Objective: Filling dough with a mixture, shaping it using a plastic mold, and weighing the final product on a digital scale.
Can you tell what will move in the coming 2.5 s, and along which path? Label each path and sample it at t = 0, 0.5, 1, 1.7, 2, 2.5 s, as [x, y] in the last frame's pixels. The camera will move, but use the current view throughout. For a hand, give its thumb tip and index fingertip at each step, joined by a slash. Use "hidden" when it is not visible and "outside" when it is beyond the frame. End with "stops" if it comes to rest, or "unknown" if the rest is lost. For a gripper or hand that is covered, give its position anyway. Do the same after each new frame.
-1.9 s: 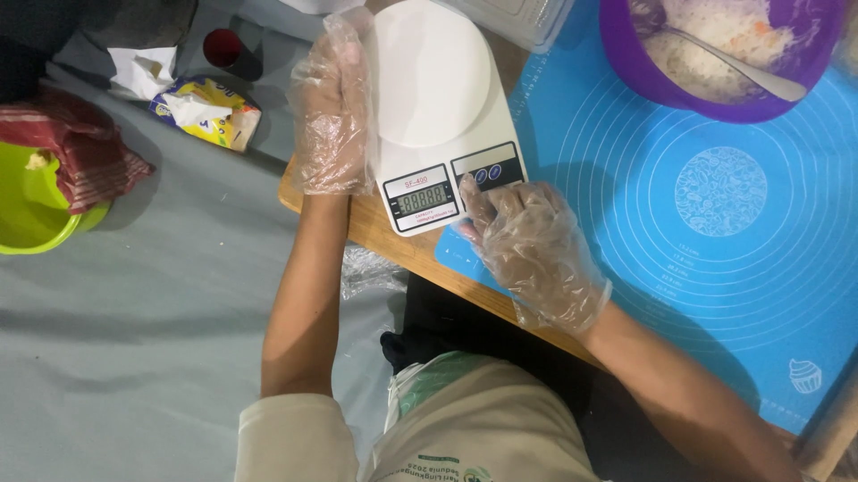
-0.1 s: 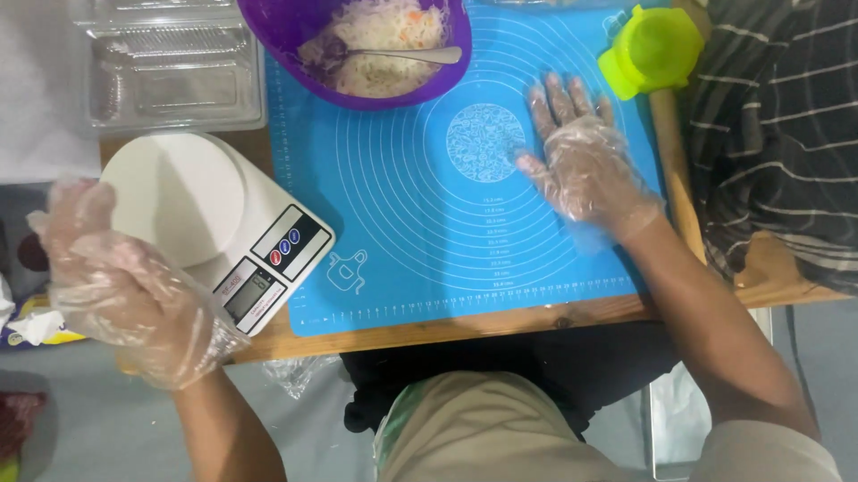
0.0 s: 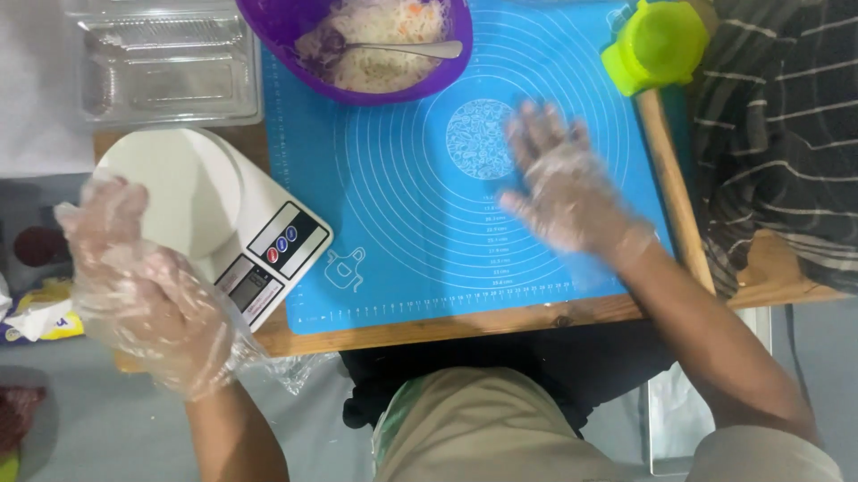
wooden rolling pin: [673, 187] [673, 187] [647, 194] [671, 145] [671, 199] [671, 199]
left hand: [126, 258]/[123, 191] [443, 286]/[442, 229] [473, 380]/[478, 329] [549, 339]/[566, 278] [637, 265]/[644, 207] [626, 246]/[648, 197]
right hand: [489, 189]/[504, 109] [494, 359]/[469, 278] [625, 240]/[639, 192] [683, 183]/[701, 146] outside outside

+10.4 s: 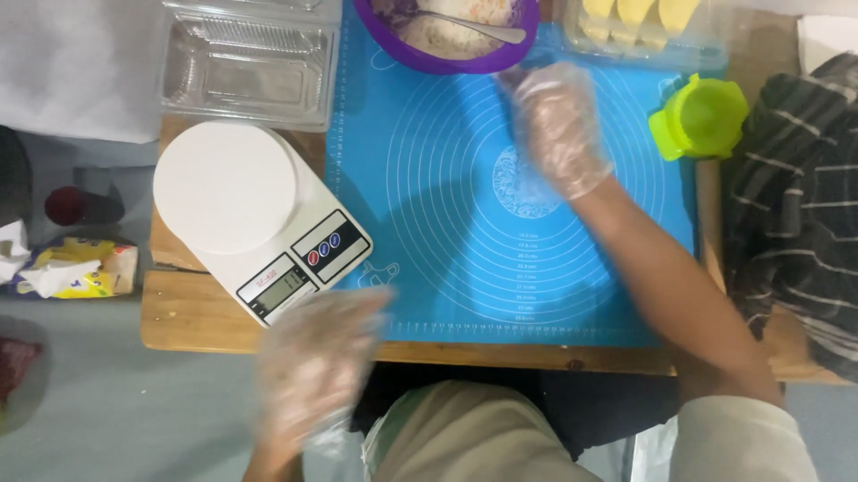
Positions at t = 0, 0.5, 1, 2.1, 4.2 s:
folded white tissue: [505, 89] [480, 76] [382, 214] [382, 178] [281, 388]
left hand: [330, 302]/[368, 295] [81, 259]/[108, 246] [109, 243]/[124, 233] [114, 257]/[100, 236] [113, 267]/[99, 244]
right hand: [542, 112]/[528, 85] [514, 138]/[488, 103] [394, 214]/[389, 205] [382, 172]/[403, 216] [324, 407]/[327, 404]

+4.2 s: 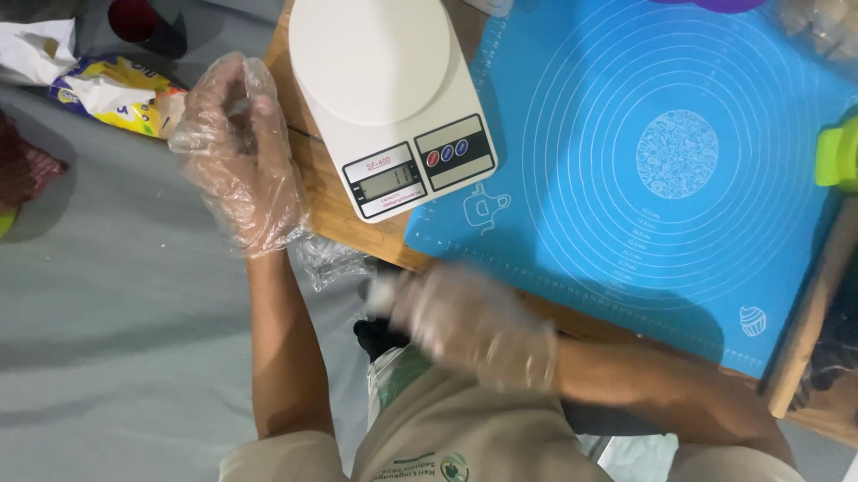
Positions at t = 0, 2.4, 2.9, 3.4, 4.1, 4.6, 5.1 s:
folded white tissue: [382, 292] [550, 360] [722, 269] [820, 113] [771, 253] [682, 412] [782, 265]
left hand: [259, 94]/[240, 62] [248, 167]/[269, 98] [241, 154]/[254, 144] [530, 262]/[538, 231] [541, 254]/[541, 230] stops
right hand: [426, 325]/[425, 323] [597, 364]/[575, 366] [736, 368]/[742, 336] outside/[846, 164] [855, 257]/[848, 278] [722, 397]/[725, 381] [790, 285]/[826, 295]

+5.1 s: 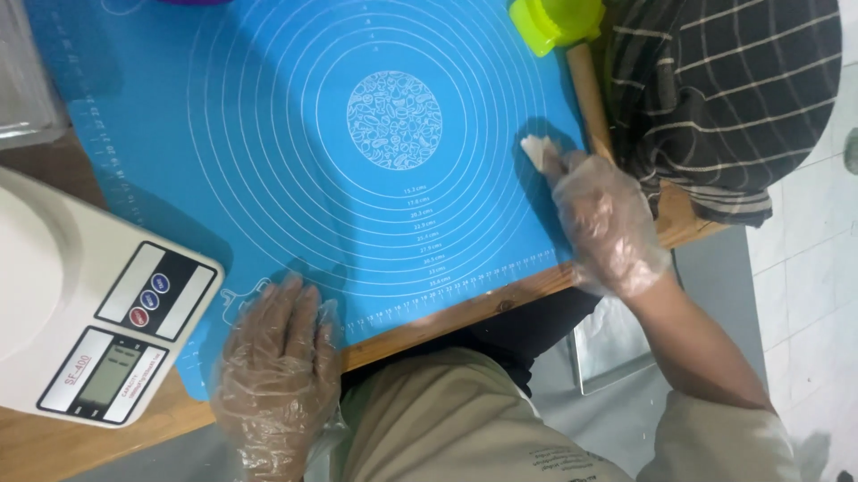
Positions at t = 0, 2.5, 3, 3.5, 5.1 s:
folded white tissue: [539, 153] [529, 220] [529, 288] [515, 304] [436, 50]
left hand: [323, 310]/[309, 288] [328, 315]/[316, 288] [331, 314]/[318, 287] [326, 319]/[314, 292] [301, 345]/[300, 342]
right hand: [559, 162]/[579, 162] [542, 233]/[564, 267] [567, 321]/[553, 315] [539, 292]/[530, 268] [474, 64]/[468, 60]

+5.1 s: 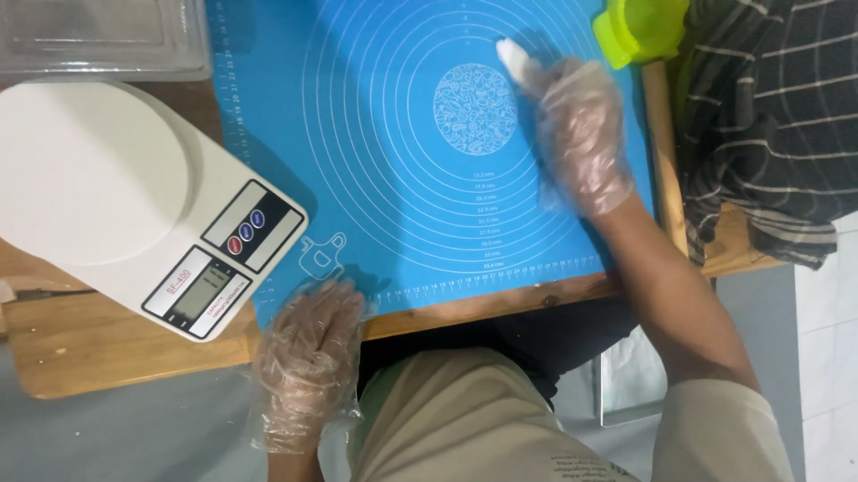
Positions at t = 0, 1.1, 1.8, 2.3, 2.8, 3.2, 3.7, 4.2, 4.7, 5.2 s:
folded white tissue: [515, 59] [407, 21] [472, 281] [559, 330] [659, 257] [609, 323] [585, 223] [569, 151] [532, 49] [512, 338]
left hand: [354, 304]/[357, 298] [330, 289]/[332, 263] [359, 297]/[362, 283] [468, 317]/[450, 248] [454, 370]/[447, 314] [515, 349]/[518, 282] [501, 346]/[512, 304] [493, 307]/[501, 252] [486, 282]/[489, 250] [433, 290]/[436, 290]
right hand: [547, 75]/[543, 70] [419, 23]/[460, 72] [519, 294]/[537, 296] [607, 357]/[575, 341] [653, 278]/[663, 284] [655, 325]/[664, 333] [616, 263]/[621, 266] [602, 176]/[593, 170] [547, 69]/[552, 81] [556, 315]/[569, 319]

